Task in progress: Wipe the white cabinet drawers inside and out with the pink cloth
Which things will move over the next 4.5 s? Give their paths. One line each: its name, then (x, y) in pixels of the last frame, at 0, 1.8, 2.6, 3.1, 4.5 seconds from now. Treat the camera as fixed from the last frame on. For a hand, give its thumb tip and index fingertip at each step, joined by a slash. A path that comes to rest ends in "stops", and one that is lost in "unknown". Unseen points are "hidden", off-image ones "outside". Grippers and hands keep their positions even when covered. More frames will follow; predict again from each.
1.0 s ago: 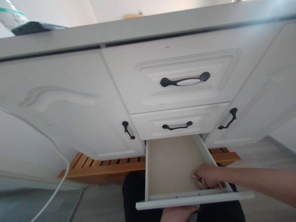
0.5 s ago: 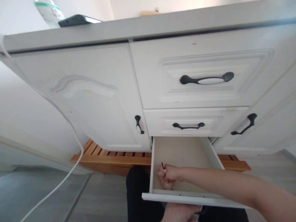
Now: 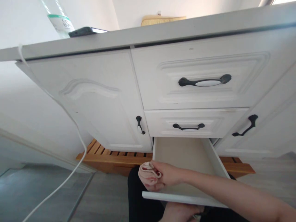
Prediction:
pink patterned cloth: (150, 176) hidden (150, 145) (209, 151) (160, 153)
white drawer with black handle: (189, 179) (183, 147) stops
left hand: outside/(205, 215) (176, 160)/(180, 154) (139, 179)/(139, 172) (141, 177)/(141, 171) (142, 177)/(142, 171)

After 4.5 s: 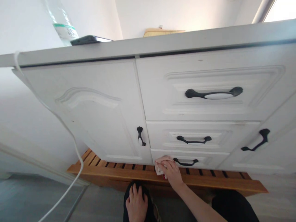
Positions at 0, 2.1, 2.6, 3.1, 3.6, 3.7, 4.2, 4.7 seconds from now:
pink patterned cloth: (161, 166) (226, 164) (212, 166) (202, 187) (199, 200) (201, 206) (201, 210) (196, 200)
right hand: (164, 166)/(158, 163) (225, 165)/(225, 159) (214, 170)/(213, 164) (206, 191)/(199, 180) (206, 208)/(200, 190) (209, 209)/(200, 188) (211, 219)/(197, 190) (201, 217)/(198, 186)

